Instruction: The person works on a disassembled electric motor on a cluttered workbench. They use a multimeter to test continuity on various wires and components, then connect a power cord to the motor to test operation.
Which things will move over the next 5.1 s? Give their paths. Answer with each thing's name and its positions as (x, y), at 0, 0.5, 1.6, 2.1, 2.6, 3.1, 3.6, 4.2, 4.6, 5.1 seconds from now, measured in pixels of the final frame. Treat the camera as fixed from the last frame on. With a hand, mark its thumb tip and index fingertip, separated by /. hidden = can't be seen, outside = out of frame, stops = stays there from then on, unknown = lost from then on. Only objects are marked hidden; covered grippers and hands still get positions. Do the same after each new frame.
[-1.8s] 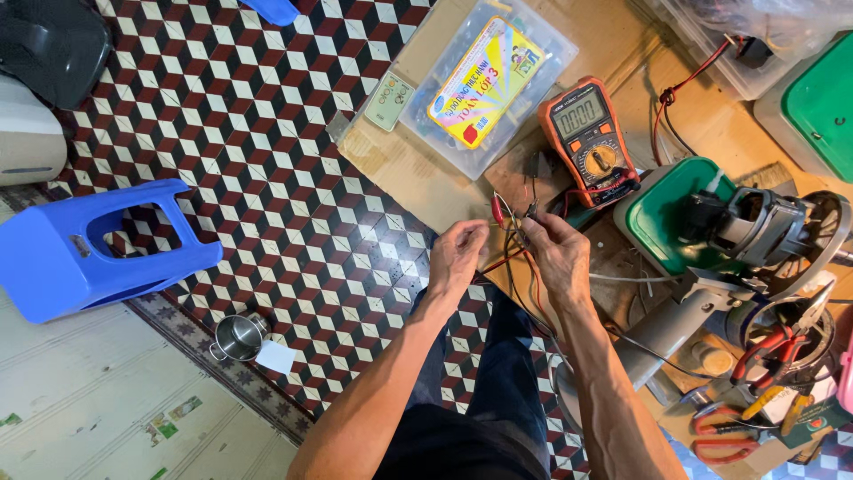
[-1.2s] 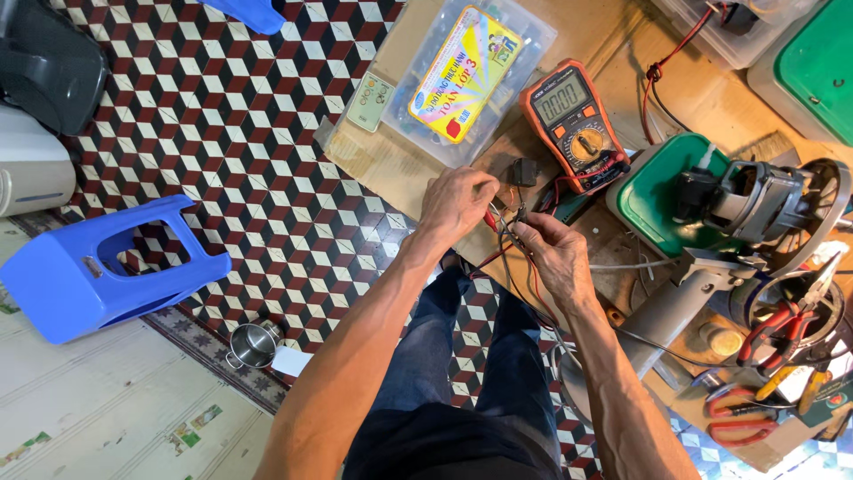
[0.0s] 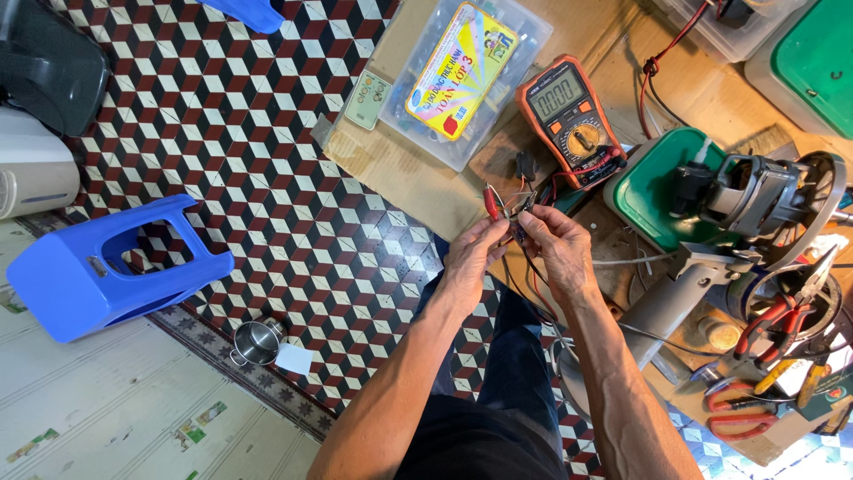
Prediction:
motor wire bundle with black capacitor: (518, 207) (512, 204) (502, 208) (499, 210) (496, 211) (488, 213) (481, 216) (472, 224) (454, 232) (464, 232)
red alligator clip: (490, 203) (486, 205) (480, 208) (476, 210) (473, 209) (476, 228) (474, 222) (474, 221) (469, 230) (491, 248)
left hand: (501, 223)/(506, 221) (498, 224)/(504, 220) (492, 224)/(494, 222) (487, 230)/(485, 222) (483, 222)/(481, 217) (488, 238)/(485, 232) (485, 230)/(483, 226) (483, 228)/(489, 230) (480, 238)/(488, 235) (486, 246)/(509, 245)
right hand: (526, 216)/(522, 214) (525, 217)/(519, 213) (518, 219)/(513, 215) (510, 221)/(508, 218) (503, 223)/(508, 215) (510, 215)/(515, 211) (506, 213)/(508, 208) (513, 212)/(518, 228) (518, 221)/(515, 224) (532, 223)/(525, 232)

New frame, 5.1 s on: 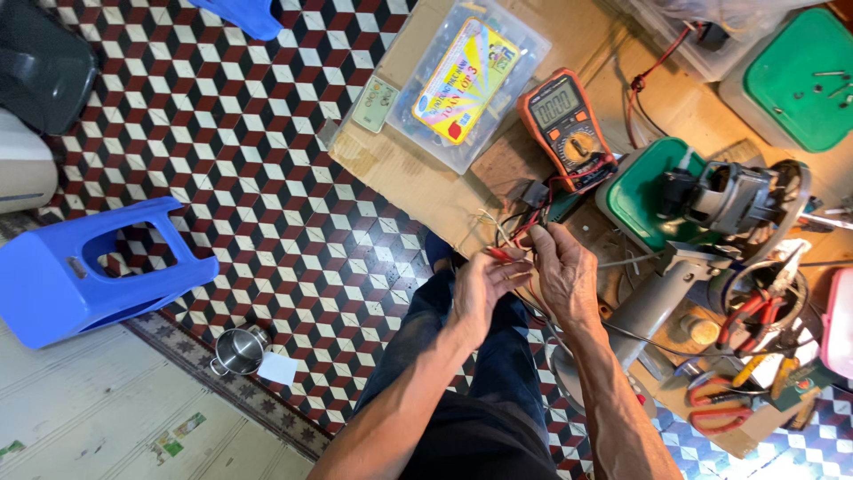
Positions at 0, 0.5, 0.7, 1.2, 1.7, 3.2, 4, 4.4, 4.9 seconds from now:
orange digital multimeter: (566, 129) (566, 129) (566, 129) (566, 129) (576, 112) hidden hidden outside (456, 60)
motor wire bundle with black capacitor: (512, 224) (506, 219) (506, 225) (520, 278) stops
red alligator clip: (498, 253) hidden hidden hidden hidden (552, 179) stops
black alligator clip: (540, 220) hidden hidden hidden hidden (550, 196) stops
red multimeter probe: hidden hidden hidden hidden hidden (670, 338) (637, 282) (642, 275) (617, 309)
black multimeter probe: hidden hidden hidden hidden hidden (645, 341) (520, 254) hidden hidden
left hand: (493, 252)/(513, 251) (498, 229)/(498, 228) (493, 238)/(496, 236) (519, 168)/(508, 164) (540, 119)/(530, 129) outside outside outside (457, 38)/(458, 45)
right hand: (539, 230)/(531, 238) (586, 227)/(619, 208) (562, 254)/(600, 229) (548, 280)/(565, 259) (575, 267)/(582, 248) outside (561, 254)/(567, 257) (626, 254)/(596, 263) (624, 475)/(605, 447)

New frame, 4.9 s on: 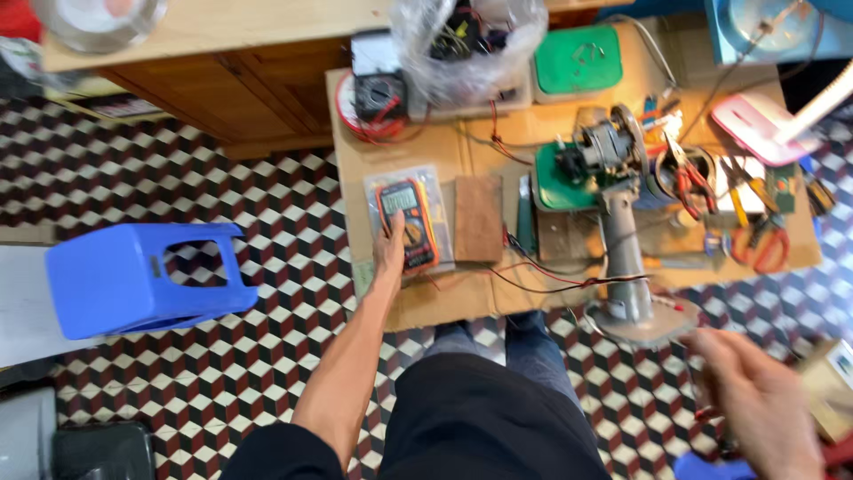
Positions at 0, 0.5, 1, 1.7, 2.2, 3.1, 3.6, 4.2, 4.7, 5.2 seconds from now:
motor wire bundle with black capacitor: (549, 297) (549, 297) (549, 297) (557, 302) (555, 324) (533, 278) (534, 257) (528, 241) (524, 240) (520, 246)
red multimeter probe: (605, 262) (611, 297) (565, 335) (707, 440) (693, 413) (559, 277) (532, 258) (529, 260) (594, 259) (557, 245)
black multimeter probe: hidden hidden (601, 368) (711, 473) (704, 436) (575, 297) (549, 271) (545, 268) (605, 275) (568, 260)
left hand: (397, 215)/(396, 216) (515, 257)/(513, 267) (587, 359)/(597, 379) (576, 314)/(554, 292) (566, 296)/(565, 306) (513, 210)/(538, 223) (524, 243)/(530, 245) (512, 240)/(505, 235) (507, 241)/(505, 231) (497, 250)/(499, 240)
right hand: (704, 338)/(685, 336) (617, 392)/(595, 363) (620, 363)/(602, 371) (714, 442)/(688, 433) (679, 422)/(673, 436) (546, 290)/(542, 291) (518, 267)/(524, 271) (510, 268)/(514, 277) (579, 260)/(563, 268) (534, 249)/(531, 260)

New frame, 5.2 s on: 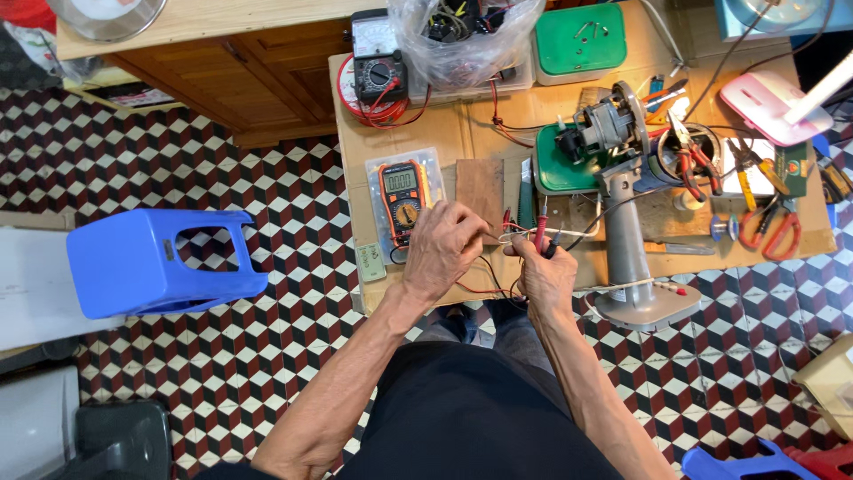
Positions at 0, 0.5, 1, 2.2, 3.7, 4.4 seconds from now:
motor wire bundle with black capacitor: (504, 236) (482, 241) (484, 251) (506, 245) (498, 254) (532, 250)
red multimeter probe: (540, 235) (522, 243) (515, 249) (543, 235) (532, 210) (533, 291)
black multimeter probe: (550, 249) (532, 256) (526, 260) (554, 251) (543, 227) (555, 316)
left hand: (477, 239)/(479, 230) (476, 240)/(465, 231) (472, 252)/(461, 243) (500, 258)/(499, 255) (501, 275)/(500, 270) (523, 262)/(524, 256)
right hand: (518, 239)/(514, 249) (504, 244)/(503, 256) (501, 256)/(500, 263) (528, 241)/(519, 245) (514, 222)/(513, 220) (536, 306)/(527, 308)

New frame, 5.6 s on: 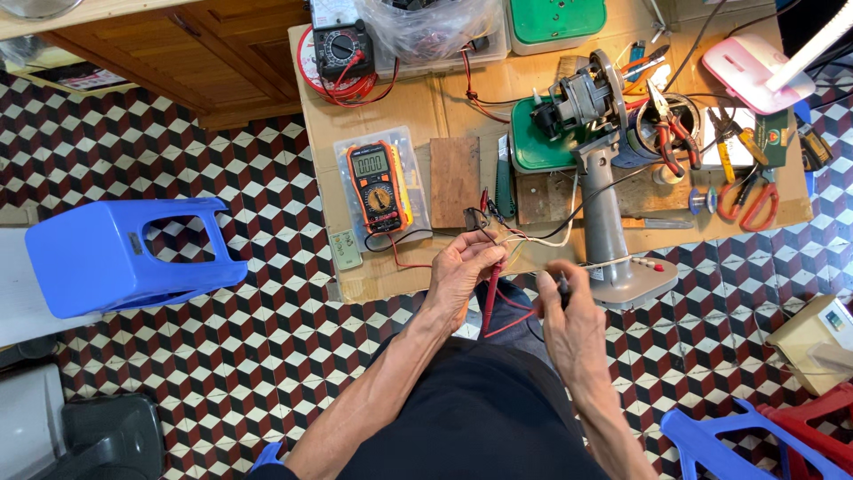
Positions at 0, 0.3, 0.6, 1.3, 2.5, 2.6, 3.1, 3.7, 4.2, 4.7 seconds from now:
motor wire bundle with black capacitor: (504, 236) (504, 235) (507, 236) (509, 240) (497, 244) (499, 245) (502, 245) (504, 244) (507, 245) (478, 242)
black multimeter probe: (564, 289) (546, 287) (528, 285) (529, 283) (530, 282) (533, 283) (536, 284) (547, 280) (550, 282) hidden
left hand: (498, 250)/(493, 237) (503, 249)/(498, 237) (504, 251)/(503, 239) (505, 251)/(505, 241) (494, 254)/(490, 244) (493, 255)/(491, 244) (493, 254)/(492, 243) (492, 254)/(492, 241) (494, 256)/(494, 241) (482, 255)/(482, 244)
right hand: (545, 281)/(551, 272) (542, 262)/(534, 235) (524, 263)/(526, 242) (523, 257)/(520, 242) (527, 259)/(519, 247) (529, 259)/(521, 247) (531, 256)/(523, 246) (542, 250)/(532, 240) (545, 252)/(536, 240) (493, 242)/(492, 233)

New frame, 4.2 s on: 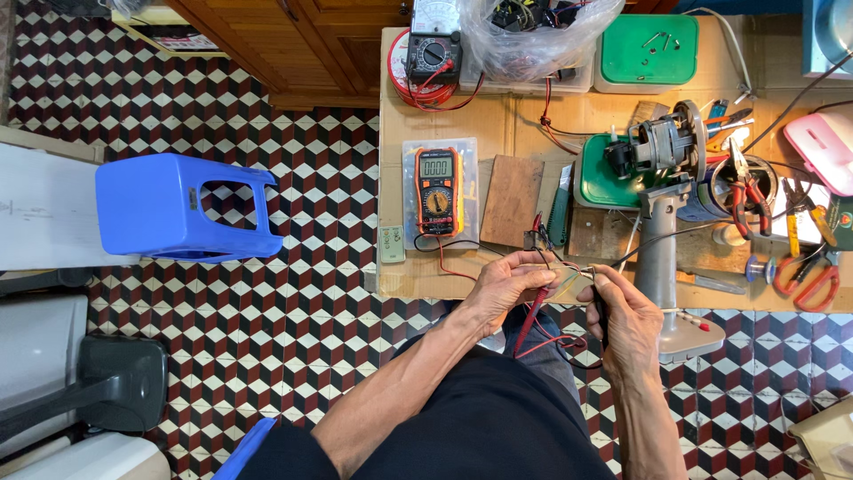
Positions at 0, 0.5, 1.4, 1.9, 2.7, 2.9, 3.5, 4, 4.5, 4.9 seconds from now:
orange digital multimeter: (437, 191) (437, 191) (430, 191) (431, 191) (455, 194) stops
motor wire bundle with black capacitor: (562, 265) (534, 256) (521, 257) (521, 247) (596, 258) (603, 265) (613, 260) (593, 271) stops
red multimeter probe: (530, 317) (520, 313) (509, 298) (515, 293) (563, 302) (568, 307) (573, 311) (562, 322) stops
black multimeter probe: (601, 311) hidden hidden hidden hidden hidden hidden (624, 312) stops
left hand: (547, 273)/(548, 259) (533, 270)/(533, 259) (513, 258)/(509, 256) (520, 252)/(519, 247) (587, 263)/(589, 252) (593, 265)/(596, 252) (602, 265)/(601, 253) (583, 279)/(583, 265) stops
right hand: (603, 280)/(594, 267) (555, 259)/(553, 250) (430, 210)/(435, 203) (438, 205)/(435, 201) (610, 276)/(610, 261) (622, 275)/(615, 262) (645, 285)/(634, 263) (631, 290)/(621, 274) stops

